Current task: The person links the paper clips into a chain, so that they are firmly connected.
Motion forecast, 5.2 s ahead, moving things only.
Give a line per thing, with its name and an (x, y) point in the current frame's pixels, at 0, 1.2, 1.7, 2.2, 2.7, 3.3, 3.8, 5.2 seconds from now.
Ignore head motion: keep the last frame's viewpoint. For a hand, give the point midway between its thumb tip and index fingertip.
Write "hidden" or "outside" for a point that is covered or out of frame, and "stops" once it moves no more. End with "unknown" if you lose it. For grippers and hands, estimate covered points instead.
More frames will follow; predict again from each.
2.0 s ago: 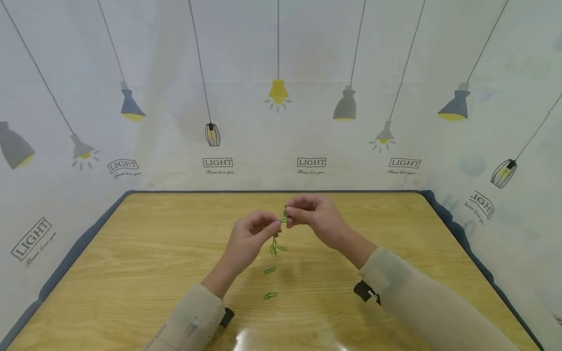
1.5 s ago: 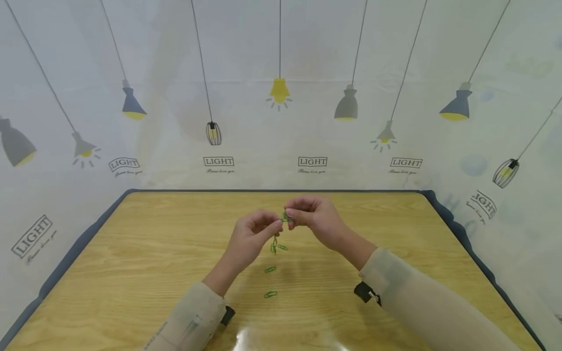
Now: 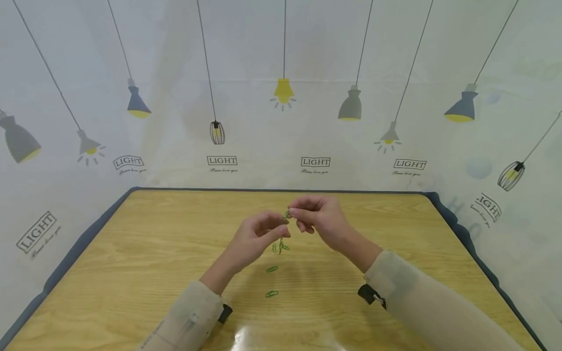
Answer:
green paper clip chain: (281, 242) (273, 240) stops
green paper clip: (285, 247) (285, 247) (285, 247) (285, 247) (285, 247) (287, 247) (289, 237) (298, 204)
left hand: (288, 222) (281, 218) (280, 220) (279, 220) (277, 219) stops
right hand: (290, 209) (290, 210) (288, 221) (283, 241) (283, 241) (287, 241) (289, 236) (296, 197)

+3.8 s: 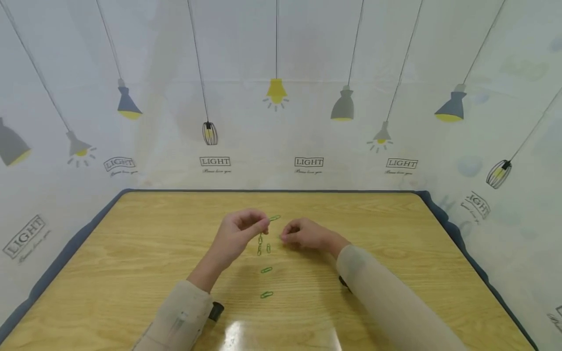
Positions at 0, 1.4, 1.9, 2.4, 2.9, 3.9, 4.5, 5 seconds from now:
green paper clip: (282, 237) (290, 204) (285, 202) (283, 207) (284, 213) stops
right hand: (283, 236) (289, 197) (287, 200) (285, 203) (285, 207) stops

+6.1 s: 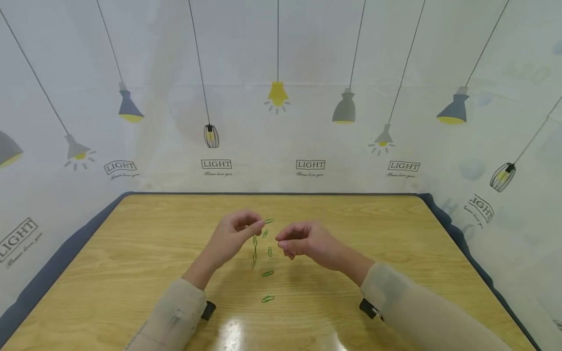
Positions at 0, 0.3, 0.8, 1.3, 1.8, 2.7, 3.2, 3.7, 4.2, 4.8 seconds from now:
green paper clip chain: (255, 251) (253, 253) (251, 256) (247, 258) (248, 259) (249, 258) (253, 260) (250, 261) stops
green paper clip: (268, 221) (263, 228) (263, 230) (261, 235) (261, 236) (262, 236) (266, 239) (263, 239) (260, 237) (261, 235)
green paper clip: (268, 298) (268, 298) (268, 298) (268, 298) (269, 303) (282, 259) (282, 229) (276, 228) (265, 236) (266, 236)
left hand: (266, 222) (263, 228) (260, 230) (259, 234) (259, 235) (260, 235) (264, 237) (261, 238) (260, 236) (260, 234)
right hand: (279, 240) (277, 264) (274, 282) (270, 290) (271, 296) (282, 258) (281, 228) (277, 224) (267, 234) (267, 234)

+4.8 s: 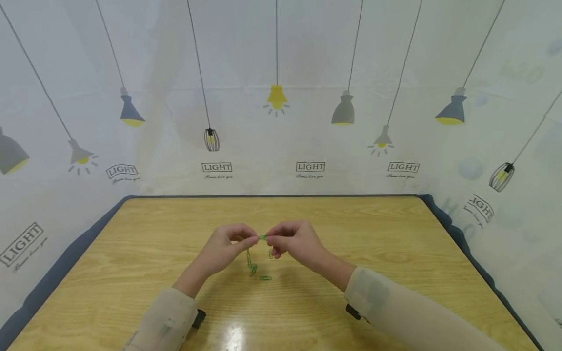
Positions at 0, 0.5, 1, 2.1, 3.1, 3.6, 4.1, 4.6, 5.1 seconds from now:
green paper clip: (266, 238) (265, 237) (266, 236) (258, 237) (250, 235) (250, 234) (249, 235) (257, 232) (260, 236)
green paper clip: (265, 278) (265, 278) (265, 278) (265, 278) (265, 278) (265, 278) (267, 282) (272, 256) (273, 236)
left hand: (260, 236) (260, 236) (257, 235) (256, 234) (249, 232) (247, 231) (247, 232) (255, 230) (257, 234)
right hand: (268, 236) (267, 234) (270, 233) (263, 236) (267, 265) (265, 274) (269, 277) (274, 252) (274, 229)

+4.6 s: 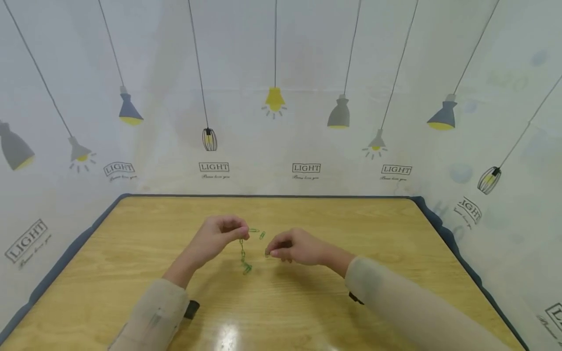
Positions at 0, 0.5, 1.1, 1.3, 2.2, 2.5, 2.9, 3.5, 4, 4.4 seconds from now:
green paper clip: (268, 253) (269, 233) (268, 230) (269, 229) (273, 229) (270, 226) (267, 229) (263, 231) stops
right hand: (270, 250) (270, 228) (273, 226) (275, 226) (275, 226) (273, 225) (271, 228) stops

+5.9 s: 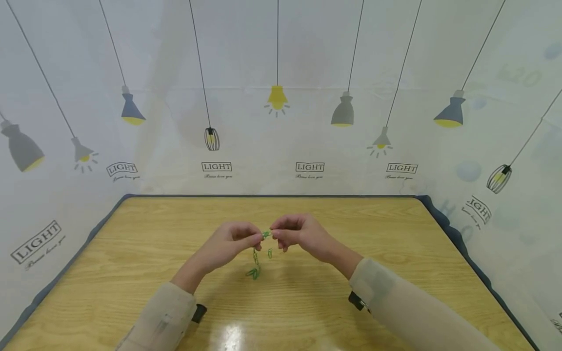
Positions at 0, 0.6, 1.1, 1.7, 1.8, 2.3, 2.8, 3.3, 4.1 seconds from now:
green paper clip: (270, 253) (270, 253) (270, 253) (270, 253) (270, 253) (270, 255) (280, 248) (270, 230) (267, 234)
right hand: (274, 229) (279, 225) (275, 239) (271, 247) (271, 248) (273, 249) (280, 244) (273, 226) (269, 229)

